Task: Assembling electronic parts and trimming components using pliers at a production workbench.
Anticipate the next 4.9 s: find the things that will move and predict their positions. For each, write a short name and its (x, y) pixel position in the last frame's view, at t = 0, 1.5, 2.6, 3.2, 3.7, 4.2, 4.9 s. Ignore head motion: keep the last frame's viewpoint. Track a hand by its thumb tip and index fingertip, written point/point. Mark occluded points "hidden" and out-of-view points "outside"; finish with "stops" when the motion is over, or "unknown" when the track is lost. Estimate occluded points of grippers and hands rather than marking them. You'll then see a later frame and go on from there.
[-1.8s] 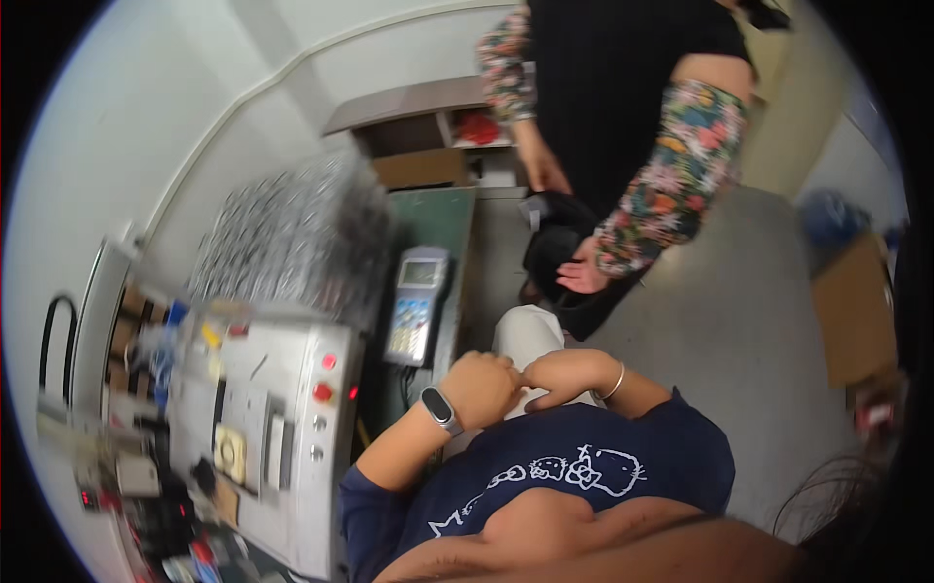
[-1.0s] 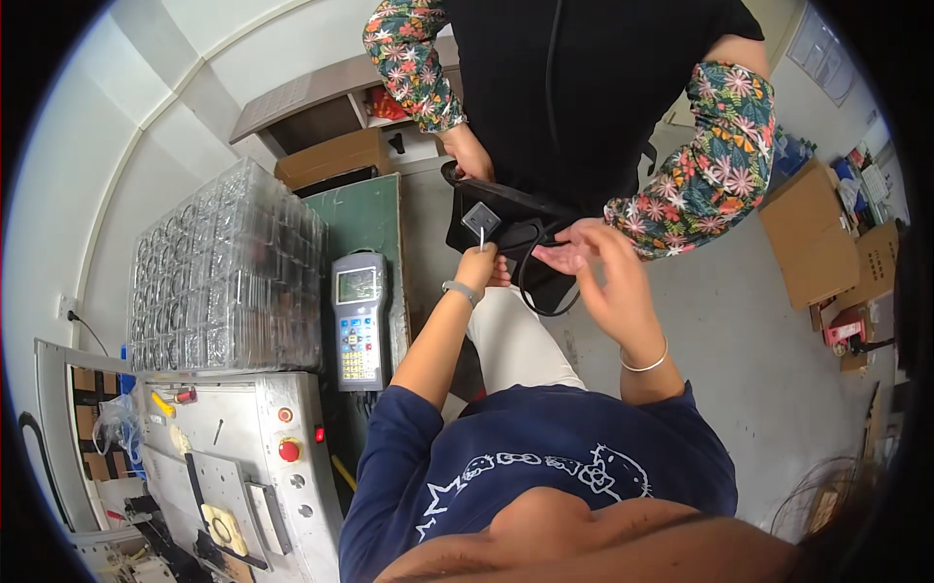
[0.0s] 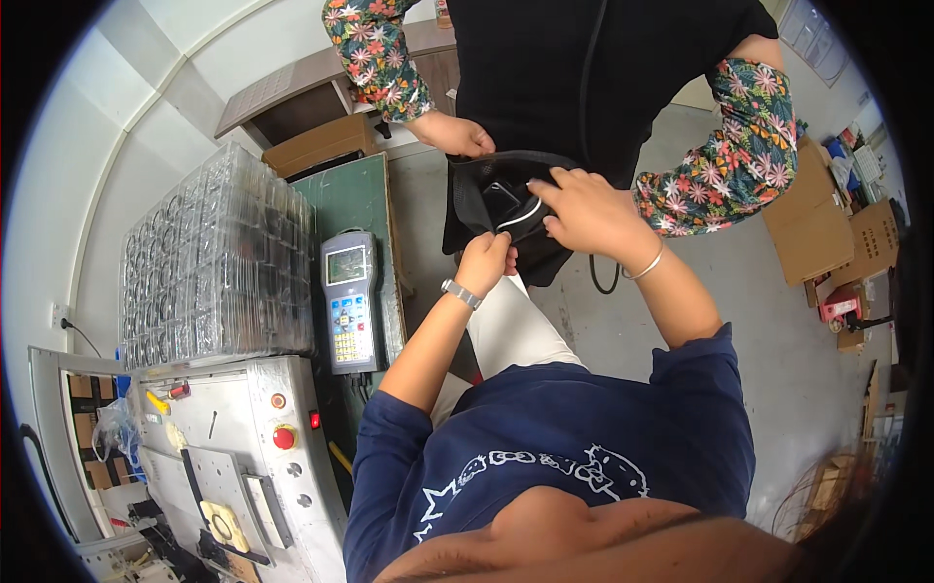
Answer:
black waist pouch: (505, 201) (485, 180) (482, 171) (478, 164) (486, 168) (491, 169) (503, 181)
gray power bank with cable: (528, 219) (515, 204) hidden hidden hidden hidden hidden
small black electronic box: (501, 197) (501, 197) (501, 197) (488, 178) (479, 165) (484, 173) (471, 176)
left hand: (504, 234)/(507, 252) (490, 218)/(497, 232) (511, 212)/(518, 229) (496, 209)/(511, 219) (500, 209)/(510, 222) (493, 201)/(499, 214) (464, 192)/(449, 189)
right hand: (554, 216)/(542, 188) (544, 220)/(548, 215) (498, 141)/(491, 117) (496, 177)/(495, 163) (465, 159)/(498, 163) (466, 170)/(493, 157) (477, 180)/(470, 180)

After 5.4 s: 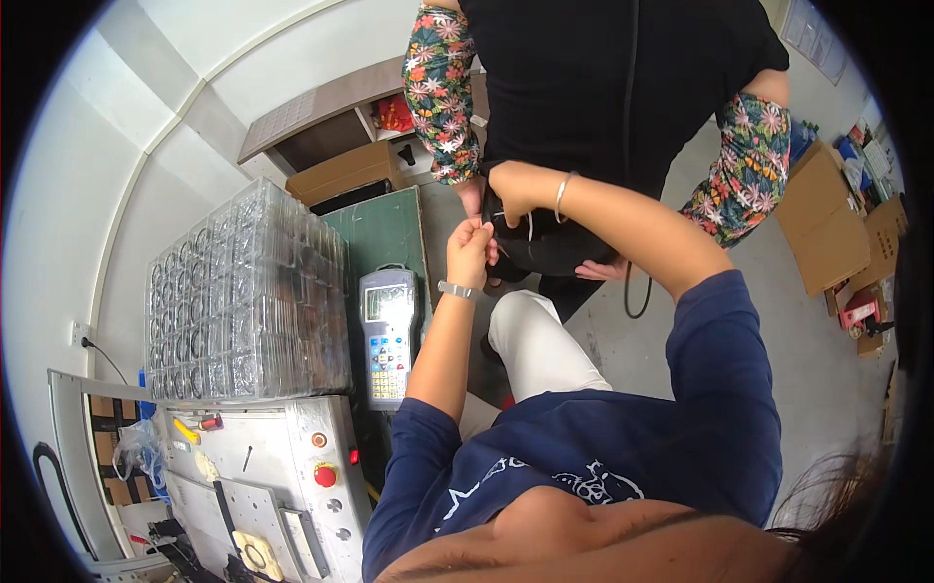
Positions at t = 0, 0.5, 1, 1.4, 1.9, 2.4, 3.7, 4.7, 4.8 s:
black waist pouch: (537, 233) (530, 235) (531, 225) (537, 224) (539, 221) (533, 219) (553, 210) (546, 184) (544, 189)
left hand: (488, 224)/(486, 228) (491, 223)/(487, 224) (492, 227)/(488, 227) (532, 264)/(534, 246) (525, 246)/(522, 241) (533, 261)/(533, 254) (500, 218)/(504, 217) (507, 218)/(506, 199) (521, 234)/(523, 213)
right hand: (514, 223)/(507, 205) (500, 225)/(509, 211) (562, 272)/(576, 251) (577, 260)/(578, 245) (565, 250)/(575, 245) (576, 240)/(576, 236) (574, 275)/(563, 243) (566, 234)/(563, 223) (564, 232)/(563, 221)

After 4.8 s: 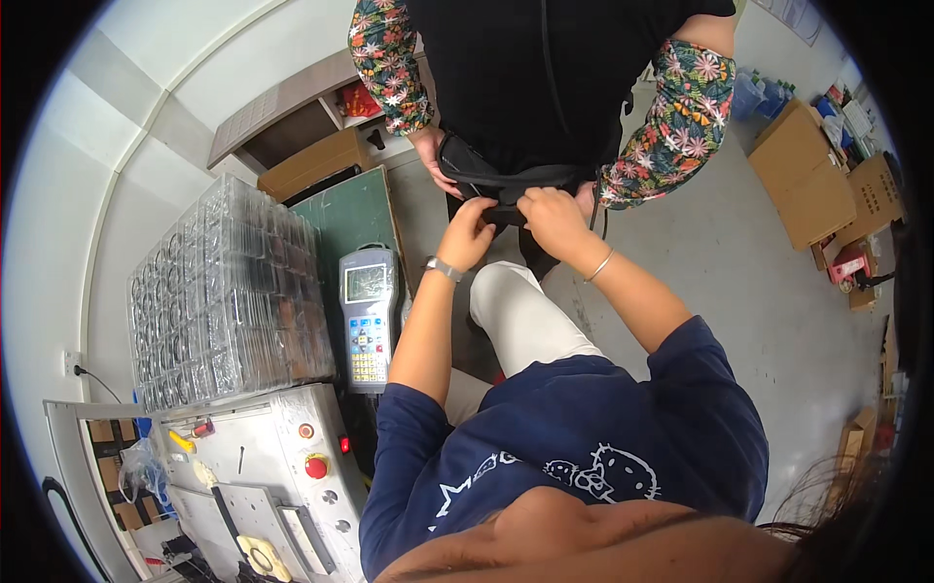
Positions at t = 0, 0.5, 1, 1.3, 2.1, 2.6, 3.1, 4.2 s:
black waist pouch: (506, 184) (488, 175) (489, 171) (485, 183) (502, 192) (500, 186) (483, 175) (484, 164)
gray power bank with cable: hidden hidden (499, 198) (486, 177) (530, 209) (526, 208) hidden hidden
left hand: (488, 228)/(488, 208) (470, 196)/(460, 169) (500, 234)/(498, 228) (506, 246)/(511, 239) (520, 249)/(524, 245) (509, 235)/(515, 228) (505, 225)/(507, 222) (491, 188)/(487, 181)
right hand: (529, 222)/(527, 211) (509, 166)/(508, 162) (518, 200)/(513, 189) (518, 192)/(507, 169) (550, 212)/(549, 205) (544, 212)/(542, 202) (494, 193)/(481, 168) (498, 198)/(489, 185)

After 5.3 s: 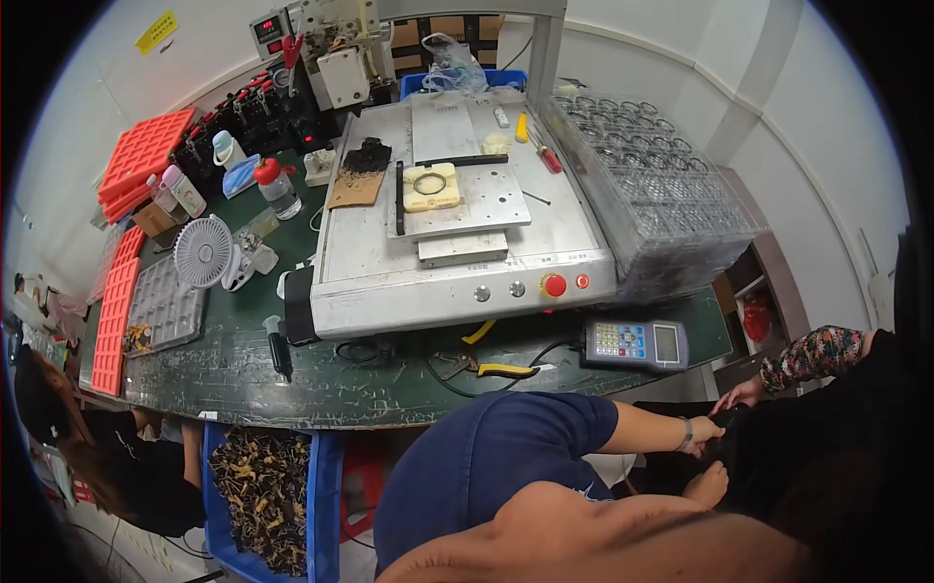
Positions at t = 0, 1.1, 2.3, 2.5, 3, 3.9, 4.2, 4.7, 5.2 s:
black waist pouch: (718, 449) (724, 436) (712, 468) (713, 467) (712, 474) hidden hidden hidden hidden
left hand: (723, 430)/(723, 436) (705, 451)/(710, 448) (696, 444)/(699, 442) (688, 448)/(697, 447) (692, 456)/(697, 459) (534, 441)/(536, 432) (436, 461)/(424, 466) (430, 461)/(422, 464) (127, 442)/(126, 426)
right hand: (704, 472)/(706, 469) (706, 470)/(714, 467) (688, 473)/(696, 470) (688, 473)/(696, 472) (687, 479)/(692, 478) (638, 397)/(645, 393) (603, 376)/(621, 366) (618, 380)/(651, 374) (626, 405)/(665, 417)

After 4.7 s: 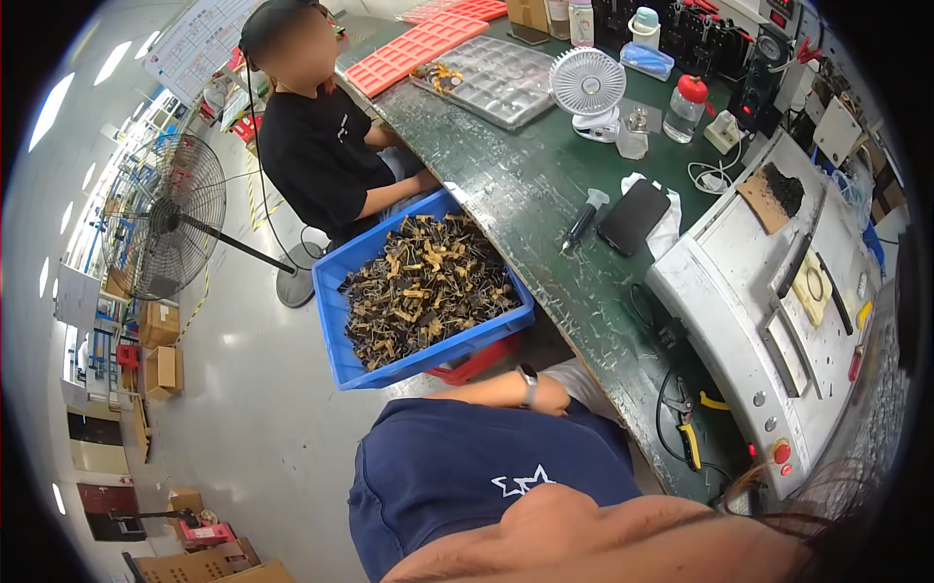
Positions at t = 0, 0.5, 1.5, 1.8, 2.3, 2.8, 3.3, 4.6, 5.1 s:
left hand: (567, 418)/(558, 411) (394, 139)/(410, 127) (694, 574)/(686, 580) outside outside outside outside (688, 575)/(715, 582) outside
right hand: (709, 542)/(719, 567) (703, 567)/outside unknown

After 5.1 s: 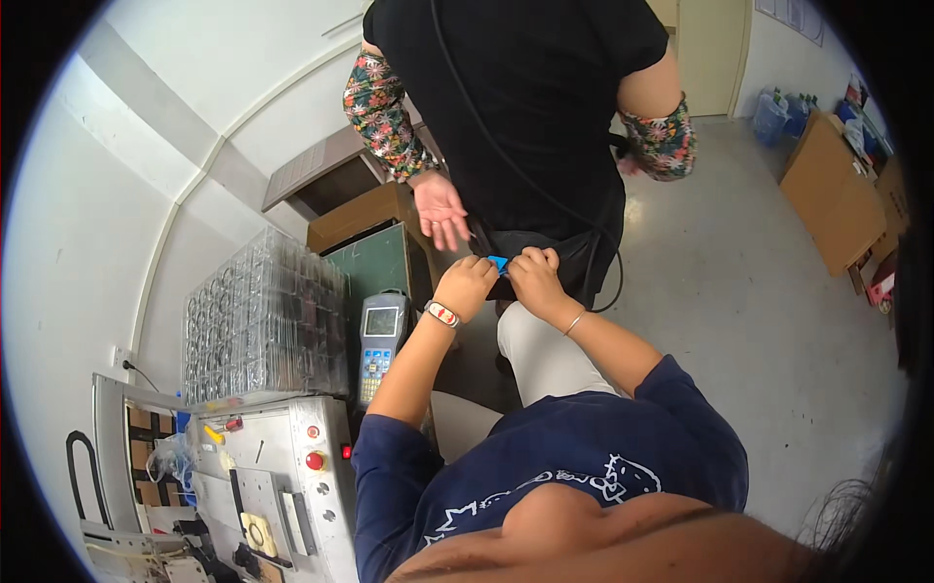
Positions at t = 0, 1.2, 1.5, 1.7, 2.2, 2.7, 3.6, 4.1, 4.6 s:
black waist pouch: (533, 251) (524, 254) (519, 253) (521, 249) (510, 246) (510, 246) hidden hidden hidden
blue binder clip: (498, 265) (495, 278) (486, 271) (473, 270) (472, 259) stops
left hand: (491, 281)/(491, 270) (485, 290)/(496, 266) (470, 272)/(481, 252) (467, 263)/(475, 253) (456, 261)/(461, 238) (523, 431)/(516, 417) (510, 429)/(506, 425) (465, 452)/(447, 422) outside
right hand: (512, 276)/(510, 272) (511, 286)/(510, 286) (504, 284)/(501, 273) (483, 273)/(478, 260) (485, 301)/(478, 280) (508, 412)/(509, 405) (496, 421)/(496, 417) (484, 470)/(485, 462) (467, 542)/(461, 540)

